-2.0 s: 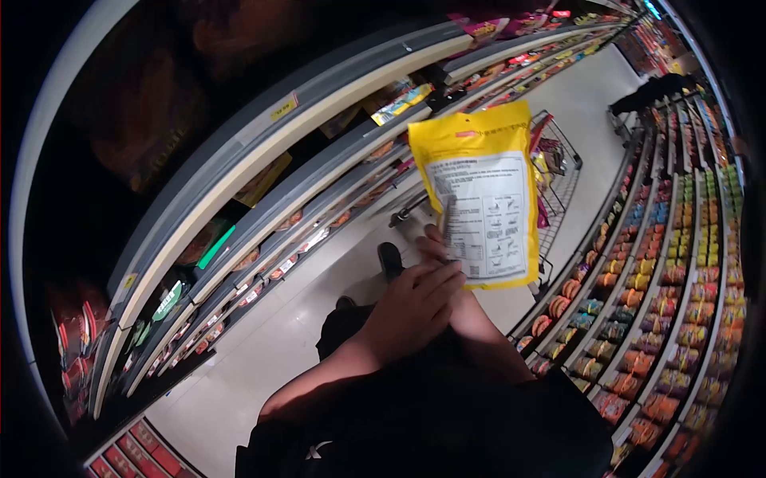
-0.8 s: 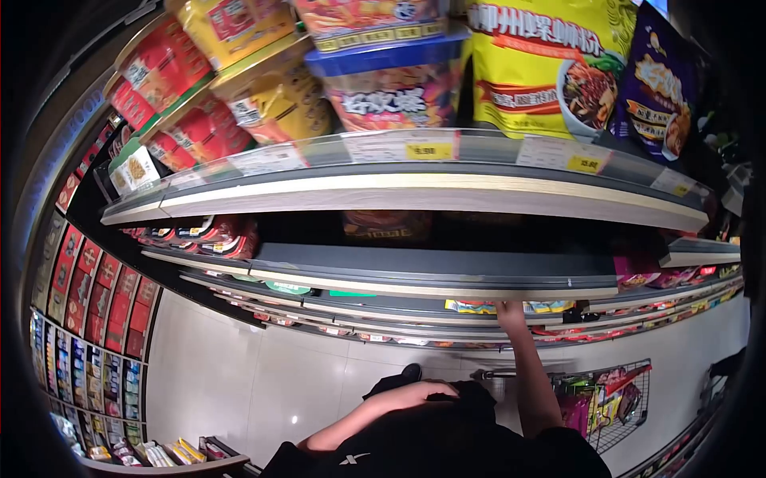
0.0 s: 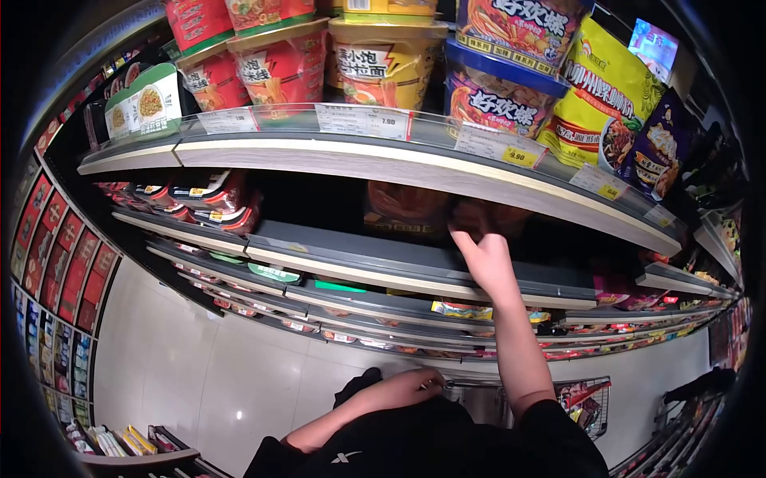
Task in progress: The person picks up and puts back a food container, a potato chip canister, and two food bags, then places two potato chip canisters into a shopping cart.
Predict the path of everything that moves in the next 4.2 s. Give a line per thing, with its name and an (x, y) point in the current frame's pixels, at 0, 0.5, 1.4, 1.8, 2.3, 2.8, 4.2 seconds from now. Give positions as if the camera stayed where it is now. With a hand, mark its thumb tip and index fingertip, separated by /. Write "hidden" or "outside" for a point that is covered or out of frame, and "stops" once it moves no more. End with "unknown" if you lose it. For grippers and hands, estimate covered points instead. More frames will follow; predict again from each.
pink and blue food bag: (405, 206) (397, 210) (455, 326) (574, 375) (580, 392) (576, 360) (397, 208)
left hand: (438, 392)/(441, 384) (414, 392)/(418, 384) (431, 397)/(438, 391) (449, 410)/(452, 408) (458, 420)/(464, 417) (459, 411)/(461, 408) (417, 387)/(422, 382)
right hand: (448, 233)/(455, 214) (425, 188)/(445, 170) (492, 314)/(483, 311) (551, 375)/(548, 365) (562, 391)/(562, 379) (563, 366)/(551, 350) (455, 197)/(467, 181)

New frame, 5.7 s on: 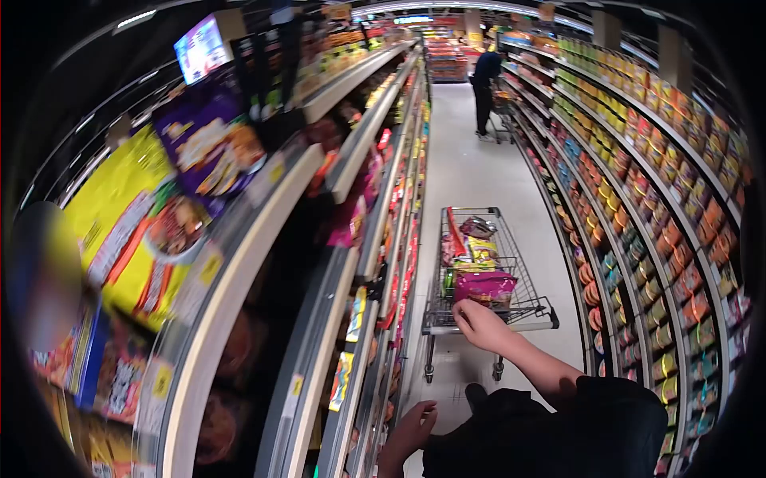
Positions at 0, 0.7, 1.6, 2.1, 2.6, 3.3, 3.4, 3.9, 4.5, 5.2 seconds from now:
shopping cart with groceries: (481, 265) (501, 252) (471, 229) (462, 206) (467, 179) (462, 156) (459, 153) (452, 147) (456, 150) (454, 138)
left hand: (436, 413)/(433, 404) (462, 314)/(457, 322) (461, 291)/(458, 299) (456, 255)/(454, 262) (454, 221)/(452, 229) (452, 188)/(450, 193) (452, 183)/(450, 188) (452, 165)/(452, 169) (449, 191)/(451, 196) (469, 250)/(470, 255)
right hand: (458, 320)/(459, 312) (530, 316)/(534, 321) (521, 298)/(526, 302) (513, 260)/(517, 265) (504, 225)/(508, 228) (495, 190)/(498, 193) (494, 185)/(497, 189) (491, 170)/(494, 173) (488, 166)/(492, 169) (413, 139)/(410, 138)

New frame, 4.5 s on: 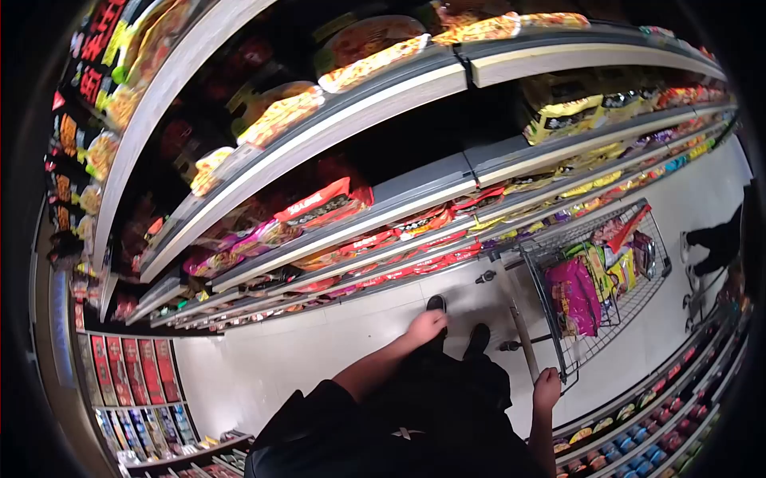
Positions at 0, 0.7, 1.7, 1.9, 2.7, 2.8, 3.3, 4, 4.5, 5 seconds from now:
shopping cart with groceries: (589, 287) (578, 295) (578, 295) (578, 295) (593, 287) (595, 289) (595, 302) (567, 323) (524, 350) (470, 367)
left hand: (445, 319)/(443, 323) (384, 358)/(384, 359) (390, 383)/(388, 386) (382, 380)/(381, 380) (369, 367)/(367, 365) (383, 350)/(380, 349) (390, 359)/(387, 356) (373, 405)/(371, 404) (365, 448)/(366, 447) (357, 460)/(361, 459)
right hand: (548, 370)/(545, 377) (382, 250)/(383, 242) (330, 199)/(331, 194) (370, 219)/(371, 216) (544, 325)/(549, 326) (544, 326)/(549, 327) (540, 339)/(545, 341) (517, 358)/(521, 359) (485, 364)/(496, 361) (438, 374)/(450, 374)

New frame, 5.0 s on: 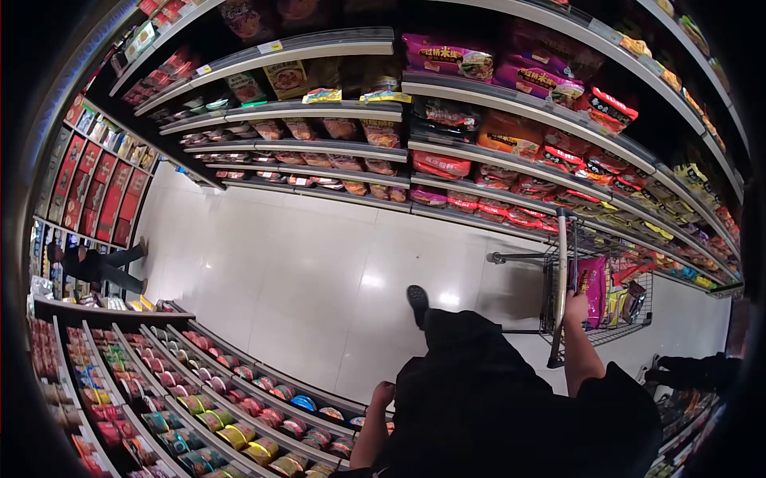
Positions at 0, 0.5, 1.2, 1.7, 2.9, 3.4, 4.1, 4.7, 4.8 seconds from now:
shopping cart with groceries: (601, 290) (572, 278) (520, 272) (474, 260) (353, 231) (311, 231) (297, 235) stops
green food bag: (247, 91) (247, 91) (247, 91) (247, 91) (247, 91) (247, 91) (247, 91) (240, 99) (230, 100)
left hand: (392, 385)/(392, 387) (354, 355)/(350, 355) (284, 320)/(286, 322) (253, 336)/(256, 340) (197, 255)/(200, 258) (178, 247)/(181, 250) (181, 222)/(184, 225) (175, 212)/(178, 214) (176, 207)/(179, 209)
right hand: (571, 291)/(575, 296) (535, 279)/(539, 288) (463, 255)/(466, 269) (408, 243)/(413, 260) (273, 213)/(285, 229) (233, 216)/(243, 227) (247, 95)/(256, 91) (250, 90)/(252, 89) (241, 95)/(237, 97)

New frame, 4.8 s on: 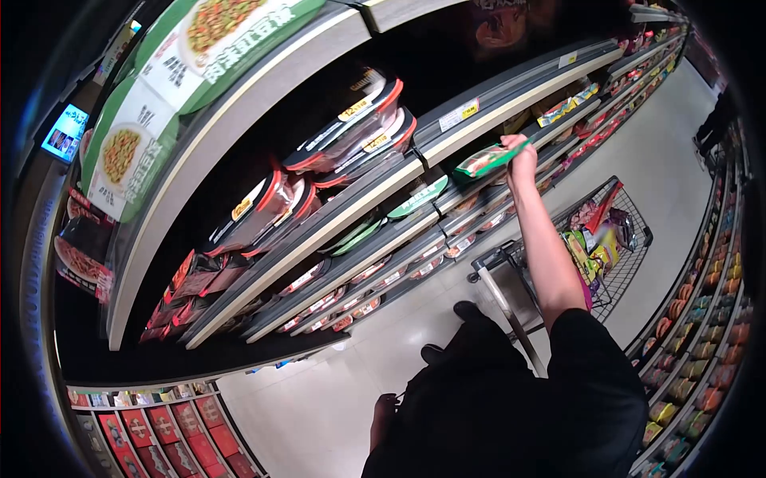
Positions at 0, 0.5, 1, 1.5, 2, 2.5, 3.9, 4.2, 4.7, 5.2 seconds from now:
green food bag: (488, 160) (445, 303) (418, 327) (413, 328) (399, 335) (406, 345) (441, 308) (486, 242) (496, 148) (466, 157)
left hand: (394, 395)/(396, 393) (406, 366)/(372, 327) (398, 383)/(366, 354) (389, 378)/(369, 361) (372, 375)/(351, 356) (369, 377)/(353, 359) (402, 369)/(376, 343) (402, 362)/(390, 344) (421, 354)/(420, 344) (420, 348)/(420, 338)
right hand: (512, 141)/(510, 146) (455, 252)/(449, 264) (424, 279)/(415, 294) (421, 286)/(409, 304) (412, 287)/(383, 293) (416, 306)/(390, 319) (458, 268)/(448, 267) (515, 200)/(508, 209) (530, 125)/(522, 124) (504, 115)/(497, 110)

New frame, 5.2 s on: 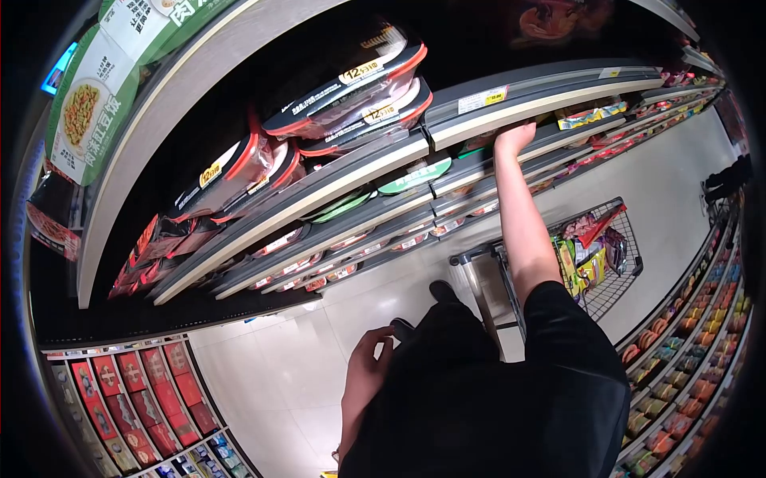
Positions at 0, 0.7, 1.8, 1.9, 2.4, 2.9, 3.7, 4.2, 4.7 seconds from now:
shopping cart with groceries: (572, 265) (572, 265) (572, 271) (570, 271) (561, 268) (551, 278) (550, 297) (540, 310) (523, 324)
left hand: (391, 342)/(391, 331) (385, 341)/(383, 329) (361, 365)/(362, 357) (358, 367)/(359, 361) (364, 409)/(365, 409) (377, 417)/(378, 414) (359, 436)/(361, 433) (345, 458)/(348, 456) (345, 446)/(349, 444)
right hand: (527, 109)/(520, 102) (518, 126)/(524, 124) (490, 339)/(497, 349) (489, 340)/(497, 348) (488, 353)/(493, 359) (507, 367)/(499, 368) (483, 407)/(484, 406) (452, 422)/(458, 421) (410, 435)/(425, 433)

